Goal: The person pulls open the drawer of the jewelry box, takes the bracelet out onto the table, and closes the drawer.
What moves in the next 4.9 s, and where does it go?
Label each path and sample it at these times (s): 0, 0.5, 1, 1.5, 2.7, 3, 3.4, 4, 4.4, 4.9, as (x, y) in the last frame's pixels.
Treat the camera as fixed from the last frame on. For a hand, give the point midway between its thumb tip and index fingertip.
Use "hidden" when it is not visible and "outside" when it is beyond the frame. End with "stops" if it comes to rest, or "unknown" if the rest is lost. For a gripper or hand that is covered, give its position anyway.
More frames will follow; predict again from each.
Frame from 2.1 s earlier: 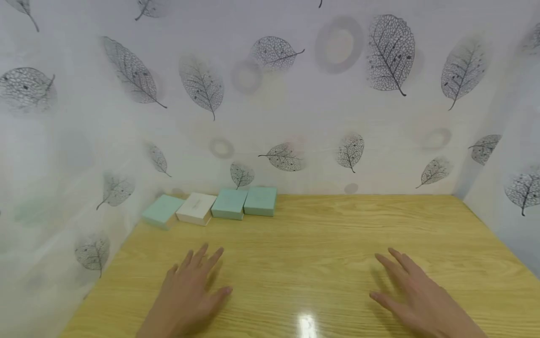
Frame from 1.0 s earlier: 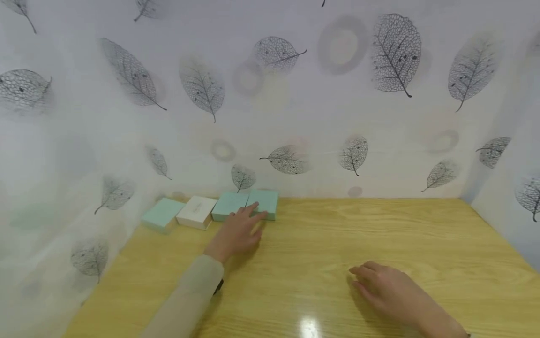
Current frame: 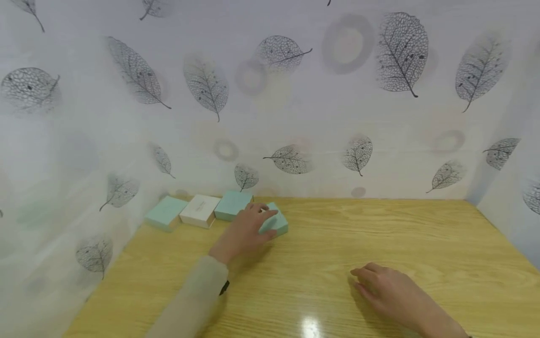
mint green jewelry box: (272, 219) (273, 229) (282, 252) (282, 249) (291, 259) (293, 263) stops
left hand: (276, 224) (272, 235) (277, 257) (281, 251) (291, 263) (294, 268) (298, 272) stops
right hand: (353, 281) (354, 282) (353, 281) (351, 280) (324, 263) (314, 260) stops

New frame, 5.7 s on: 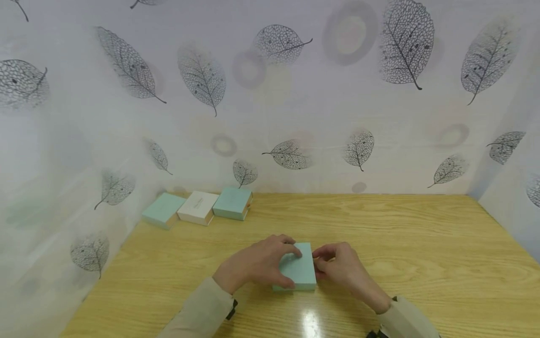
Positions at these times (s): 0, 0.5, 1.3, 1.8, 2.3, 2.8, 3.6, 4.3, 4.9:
right hand: (312, 261) (314, 262) (321, 262) (323, 262) (323, 261) (326, 262) (334, 263) (335, 263) (338, 263)

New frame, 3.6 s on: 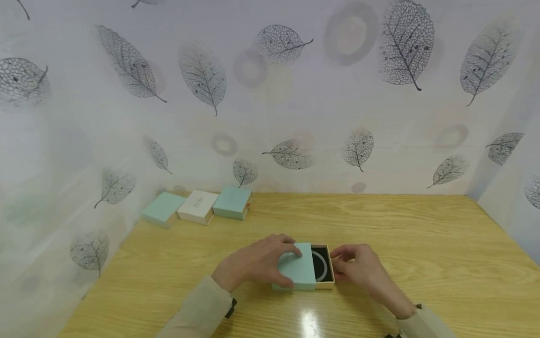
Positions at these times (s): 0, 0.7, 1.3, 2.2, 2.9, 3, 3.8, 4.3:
cream drawer with black lining: (322, 267) (323, 267) (325, 267) (326, 267) (327, 267) (328, 267) (333, 268) (337, 268)
right hand: (333, 262) (334, 262) (338, 263) (340, 263) (344, 264) (346, 264) (354, 264) (358, 264)

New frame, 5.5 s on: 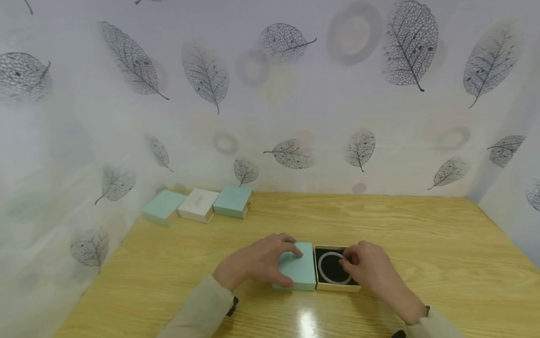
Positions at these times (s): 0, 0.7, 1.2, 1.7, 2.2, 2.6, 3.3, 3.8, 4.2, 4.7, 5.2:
pale translucent bangle bracelet: (335, 268) (335, 268) (337, 268) (340, 267) (341, 267) (346, 259) (368, 239) (378, 236) (380, 233) (379, 224) (381, 216)
right hand: (341, 263) (341, 262) (342, 261) (346, 258) (350, 258) (357, 251) (383, 234) (392, 231) (393, 228) (393, 221) (393, 216)

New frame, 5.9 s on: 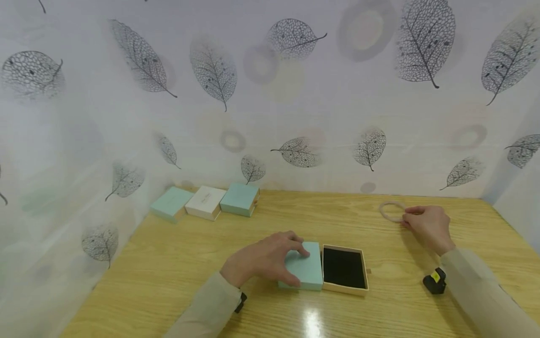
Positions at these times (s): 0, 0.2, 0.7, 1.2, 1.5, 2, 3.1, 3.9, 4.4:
right hand: (405, 215) (407, 215) (407, 214) (387, 233) (376, 259) (369, 265) (362, 262) (356, 261) (355, 261)

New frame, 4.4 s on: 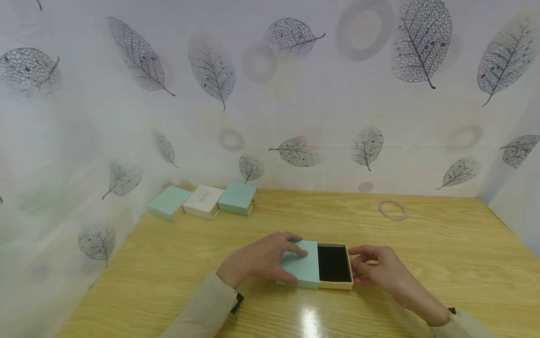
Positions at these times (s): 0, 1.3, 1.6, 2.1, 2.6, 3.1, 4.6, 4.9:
right hand: (352, 260) (348, 260) (346, 260) (345, 259) (344, 259) (342, 259) (336, 259) (335, 259)

